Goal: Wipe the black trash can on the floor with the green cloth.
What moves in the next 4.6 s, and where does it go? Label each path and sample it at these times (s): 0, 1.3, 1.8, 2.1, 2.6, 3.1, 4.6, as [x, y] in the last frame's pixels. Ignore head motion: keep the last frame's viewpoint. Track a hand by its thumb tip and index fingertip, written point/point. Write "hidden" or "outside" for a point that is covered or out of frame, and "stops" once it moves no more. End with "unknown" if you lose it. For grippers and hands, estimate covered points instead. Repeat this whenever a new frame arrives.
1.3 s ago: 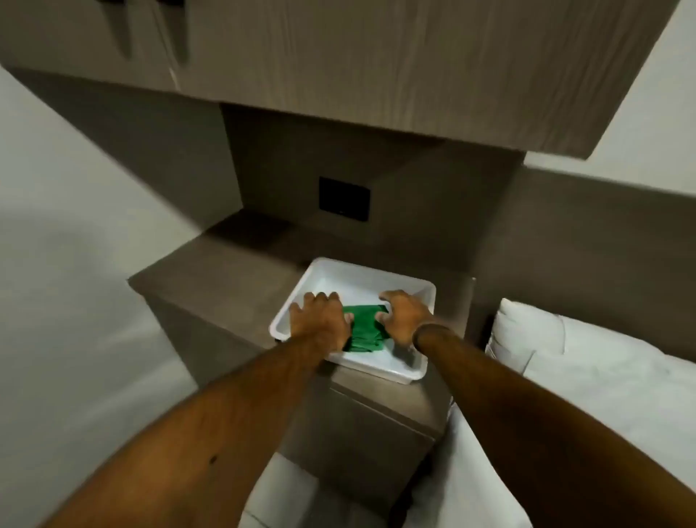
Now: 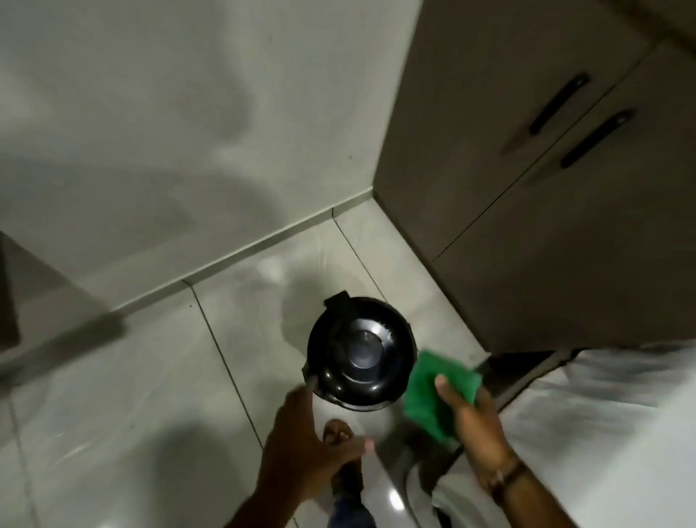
green cloth: [438, 394] [361, 368] [390, 343] [359, 305] [398, 322] [416, 343] [383, 338]
black round trash can: [361, 353] [360, 361] [356, 365] [359, 363] [359, 363] [362, 362] [350, 373]
left hand: [381, 446]/[317, 371] [362, 393]/[327, 332] [362, 406]/[328, 333] [367, 403]/[330, 333] [366, 402]/[328, 332] [368, 405]/[332, 333] [310, 356]/[372, 325]
right hand: [432, 382]/[427, 368] [356, 389]/[355, 355] [390, 356]/[386, 337] [357, 309]/[360, 314] [394, 324]/[391, 324] [414, 348]/[418, 346] [384, 348]/[382, 333]

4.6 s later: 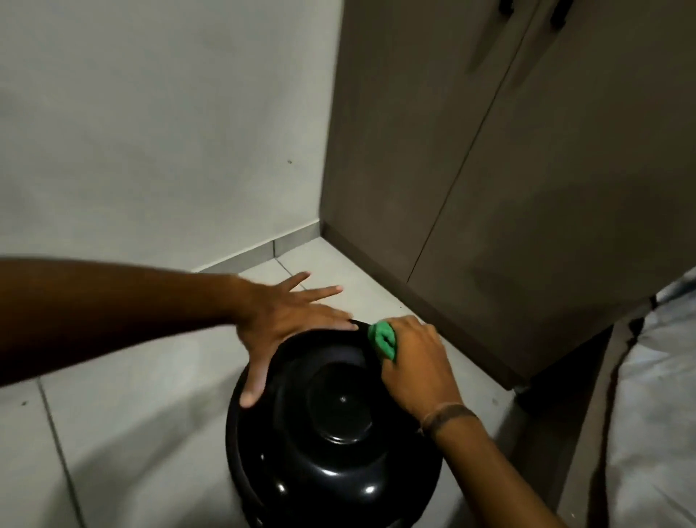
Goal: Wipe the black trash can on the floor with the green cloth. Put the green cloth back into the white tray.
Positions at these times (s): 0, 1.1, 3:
green cloth: [383, 340] [205, 405] hidden
left hand: [250, 397]/[360, 320] [295, 426]/[216, 400] unknown
right hand: [388, 356]/[378, 333] [215, 428]/[217, 414] unknown

